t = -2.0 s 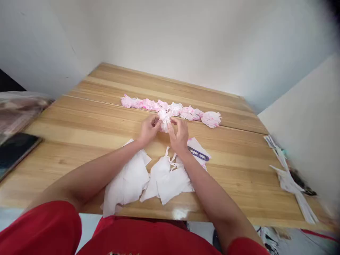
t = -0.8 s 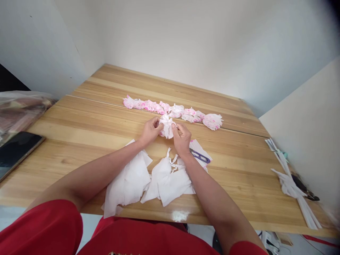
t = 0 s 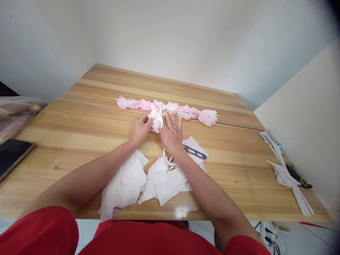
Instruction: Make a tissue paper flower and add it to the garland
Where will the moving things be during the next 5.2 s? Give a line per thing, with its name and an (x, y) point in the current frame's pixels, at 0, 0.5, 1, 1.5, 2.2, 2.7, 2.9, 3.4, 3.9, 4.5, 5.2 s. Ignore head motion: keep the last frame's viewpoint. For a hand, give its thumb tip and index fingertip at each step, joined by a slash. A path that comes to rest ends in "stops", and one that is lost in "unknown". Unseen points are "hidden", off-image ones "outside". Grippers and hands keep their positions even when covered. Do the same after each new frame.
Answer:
white and pink tissue paper flower: (156, 119) (156, 119) (159, 120) (162, 119) (174, 125) (174, 124) (173, 125) (173, 125) (173, 125) (169, 121) (163, 116)
left hand: (155, 118)/(151, 122) (155, 118)/(151, 121) (155, 120)/(153, 122) (161, 123)/(159, 120) (167, 130)/(170, 128) (168, 131)/(170, 128) (166, 129)/(169, 129) (166, 130)/(169, 129) (166, 129)/(172, 127) (162, 126)/(168, 125) (156, 119)/(157, 119)
right hand: (161, 128)/(161, 114) (162, 128)/(159, 114) (164, 125)/(166, 118) (166, 125)/(166, 128) (170, 128)/(169, 127) (170, 127)/(169, 127) (170, 127)/(169, 128) (169, 128)/(169, 129) (170, 127)/(170, 128) (173, 123)/(173, 115) (176, 120)/(172, 116)

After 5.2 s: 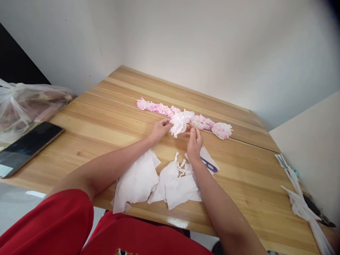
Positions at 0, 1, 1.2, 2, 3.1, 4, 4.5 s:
right hand: (193, 129)/(188, 123) (185, 128)/(181, 127) (186, 128)/(182, 126) (187, 128)/(181, 128) (184, 128)/(184, 136) (185, 128)/(182, 128) (190, 127)/(186, 132)

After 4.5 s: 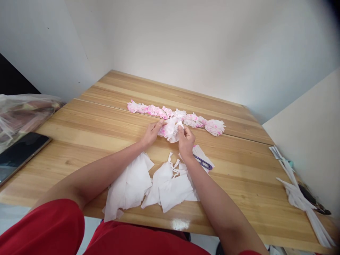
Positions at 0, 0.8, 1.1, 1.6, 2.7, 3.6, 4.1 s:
left hand: (165, 119)/(168, 128) (168, 129)/(166, 125) (166, 127)/(166, 127) (168, 131)/(169, 130) (168, 125)/(162, 129) stops
right hand: (180, 126)/(178, 131) (174, 130)/(171, 129) (175, 129)/(177, 138) (177, 128)/(180, 137) (178, 127)/(177, 135) (174, 130)/(172, 126) (179, 127)/(178, 130)

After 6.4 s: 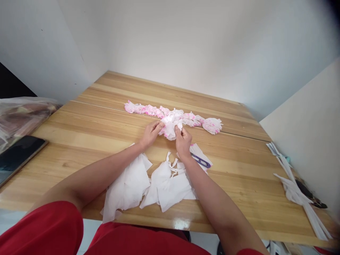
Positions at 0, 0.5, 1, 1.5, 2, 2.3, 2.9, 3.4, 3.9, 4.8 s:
left hand: (163, 123)/(162, 131) (165, 127)/(159, 135) (164, 125)/(156, 133) (163, 122)/(165, 126) (164, 128)/(163, 125) (163, 128)/(163, 126) (164, 125)/(164, 128) (164, 131)/(164, 128) (166, 127)/(164, 130) (162, 124)/(162, 127)
right hand: (176, 126)/(182, 137) (178, 126)/(179, 135) (175, 127)/(175, 135) (175, 128)/(174, 132) (168, 130)/(169, 130) (167, 132)/(169, 126) (176, 127)/(178, 136) (167, 131)/(170, 132) (180, 126)/(179, 136) (169, 131)/(167, 128)

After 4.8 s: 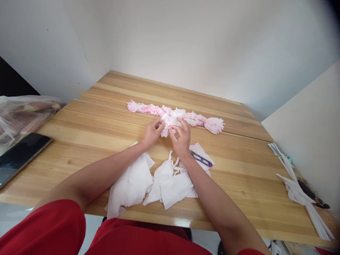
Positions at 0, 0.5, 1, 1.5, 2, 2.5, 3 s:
white and pink tissue paper flower: (171, 123) (171, 122) (171, 123) (168, 124) (169, 128) (168, 126) (170, 130)
left hand: (165, 123)/(164, 126) (164, 121)/(163, 125) (166, 123)/(163, 118) (164, 120)/(165, 118) (173, 131)/(170, 116) (168, 126)/(166, 118) (169, 128)/(171, 120)
right hand: (171, 129)/(170, 127) (177, 126)/(175, 127) (180, 125)/(176, 129) (170, 129)/(171, 127) (179, 126)/(177, 134) (178, 127)/(177, 123) (176, 127)/(175, 129)

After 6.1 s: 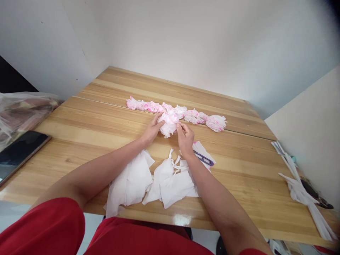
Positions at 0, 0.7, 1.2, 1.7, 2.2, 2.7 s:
left hand: (165, 121)/(165, 112) (171, 127)/(171, 120) (166, 118)/(164, 127) (162, 116)/(162, 123) unknown
right hand: (178, 124)/(175, 128) (174, 126)/(172, 128) (181, 124)/(175, 127) (172, 127)/(171, 133) (166, 132)/(163, 127) (170, 128)/(170, 130)

